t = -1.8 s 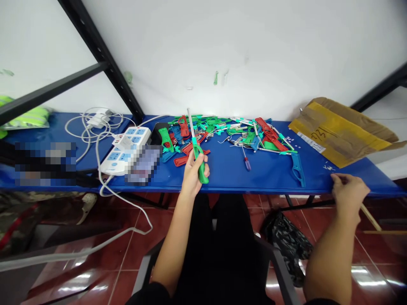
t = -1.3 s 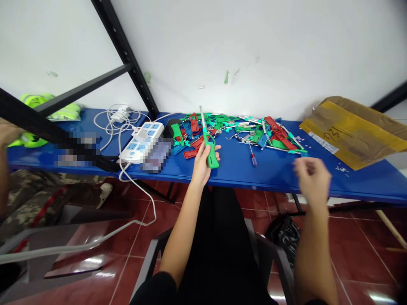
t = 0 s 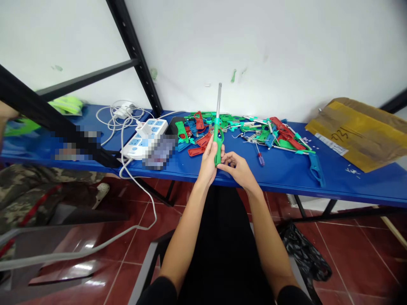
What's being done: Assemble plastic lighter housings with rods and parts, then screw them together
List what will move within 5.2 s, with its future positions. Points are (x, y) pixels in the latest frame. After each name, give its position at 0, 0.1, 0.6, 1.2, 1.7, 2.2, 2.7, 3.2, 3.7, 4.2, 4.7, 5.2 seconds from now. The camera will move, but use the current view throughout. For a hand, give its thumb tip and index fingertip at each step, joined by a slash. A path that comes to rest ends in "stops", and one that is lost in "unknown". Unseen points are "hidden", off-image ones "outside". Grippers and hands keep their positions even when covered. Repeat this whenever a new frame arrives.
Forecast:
green lighter with metal rod: (217, 135) (217, 134) (211, 140) (210, 139) (214, 138) (215, 137) stops
small screwdriver: (260, 156) (260, 156) (260, 156) (259, 155) (243, 162) (240, 165) (240, 165) (240, 163) (237, 164) stops
left hand: (217, 140)/(215, 131) (218, 140)/(217, 132) (213, 138)/(218, 142) (213, 138)/(215, 144) (217, 138)/(218, 145) (219, 138)/(220, 146) (218, 138)/(219, 147) (218, 138)/(220, 148) (217, 137)/(217, 147) stops
right hand: (216, 164)/(221, 161) (215, 165)/(221, 161) (232, 160)/(237, 155) (257, 155)/(255, 152) (244, 158)/(238, 161) (239, 162)/(235, 164) (240, 163)/(235, 164) (237, 164)/(241, 161) (243, 160)/(243, 168) (241, 164)/(241, 163) (239, 167)/(239, 164) (238, 167)/(238, 165)

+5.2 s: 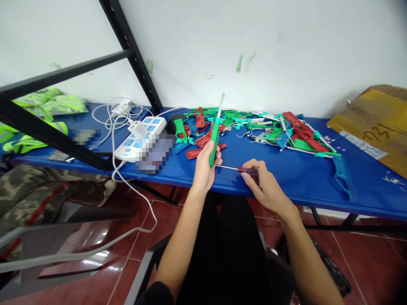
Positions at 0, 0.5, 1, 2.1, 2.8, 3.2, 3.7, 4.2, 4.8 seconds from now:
green lighter with metal rod: (216, 135) (217, 134) (219, 134) (217, 135) (219, 135) (223, 133) (224, 131) (220, 134) (196, 158)
small screwdriver: (240, 169) (240, 173) (240, 174) (241, 172) (237, 176) (238, 181) (236, 179) (225, 193) (264, 159)
left hand: (216, 139)/(218, 147) (218, 140)/(220, 148) (219, 141)/(221, 147) (212, 139)/(220, 147) (213, 137)/(222, 146) (219, 142)/(225, 149) (218, 143)/(225, 148) (210, 157)/(219, 150) (193, 171)/(204, 169)
right hand: (242, 173)/(243, 170) (241, 173)/(244, 176) (242, 172)/(245, 181) (241, 175)/(242, 170) (237, 180)/(233, 176) (236, 185)/(233, 181) (234, 181)/(230, 179) (228, 191)/(219, 197) (263, 165)/(270, 156)

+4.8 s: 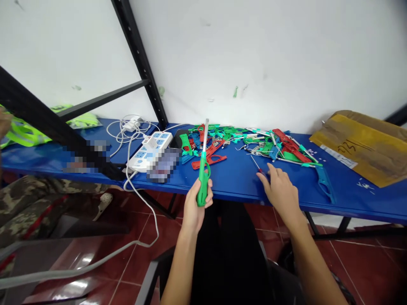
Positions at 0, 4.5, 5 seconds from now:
left hand: (202, 178)/(210, 177) (230, 155)/(226, 154) (224, 169)/(212, 160)

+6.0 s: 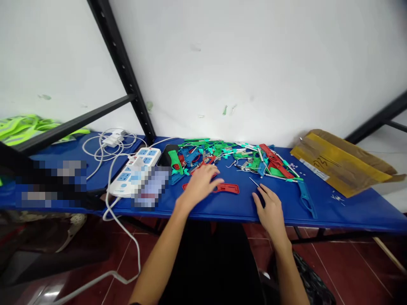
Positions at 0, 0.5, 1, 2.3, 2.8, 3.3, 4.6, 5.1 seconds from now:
black rod with thin wires: hidden hidden hidden hidden hidden hidden (260, 120) (263, 84)
left hand: (220, 178)/(218, 174) (194, 142)/(194, 142) (197, 143)/(198, 144) (205, 147)/(205, 149) (210, 149)/(210, 151) (231, 166)/(233, 155) (212, 146)/(215, 146) (214, 146)/(216, 144)
right hand: (253, 194)/(254, 187) (257, 190)/(262, 179) (246, 169)/(245, 160) (272, 175)/(270, 172) (256, 159)/(254, 153) (248, 162)/(247, 166) (259, 131)/(258, 134) (260, 98)/(260, 107)

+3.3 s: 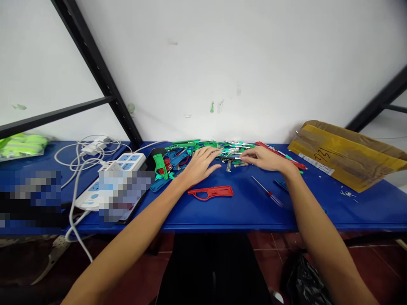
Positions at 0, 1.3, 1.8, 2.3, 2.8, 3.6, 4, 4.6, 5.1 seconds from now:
black rod with thin wires: hidden (246, 106) (240, 58) (226, 89) (245, 119) (230, 128) (224, 134) (225, 138) (219, 149)
left hand: (221, 165)/(224, 153) (198, 144)/(201, 144) (200, 143)/(203, 141) (221, 152)/(225, 158) (202, 139)/(204, 151) (204, 148)/(207, 157) (208, 147)/(207, 159) (218, 154)/(216, 138) (207, 146)/(210, 144)
right hand: (239, 159)/(241, 164) (246, 118)/(245, 123) (239, 75)/(242, 89) (224, 109)/(229, 116) (233, 132)/(235, 137) (226, 138)/(229, 140) (222, 144)/(225, 147) (228, 145)/(226, 147) (222, 153)/(219, 152)

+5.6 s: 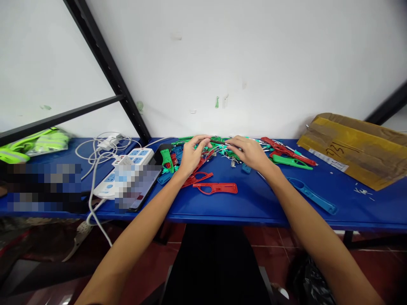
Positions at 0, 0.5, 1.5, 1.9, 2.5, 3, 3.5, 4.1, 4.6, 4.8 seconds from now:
black rod with thin wires: (221, 143) (221, 142) (239, 140) (237, 147) (234, 149) (232, 151) (226, 155) (230, 153) (228, 150) (225, 149)
left hand: (209, 138)/(212, 139) (211, 140)/(213, 143) (217, 145)/(217, 150) (220, 147)/(221, 156) (216, 144)/(209, 157) (217, 146)/(210, 159) (220, 152)/(214, 164) (217, 151)/(217, 142) (217, 149)/(219, 149) (217, 148)/(221, 150)
right hand: (228, 146)/(223, 145) (227, 145)/(221, 144) (234, 141)/(231, 140) (229, 150)/(225, 149) (230, 150)/(222, 148) (229, 151)/(219, 148) (224, 156)/(219, 156) (226, 153)/(221, 152) (228, 152)/(222, 150) (230, 150)/(223, 148)

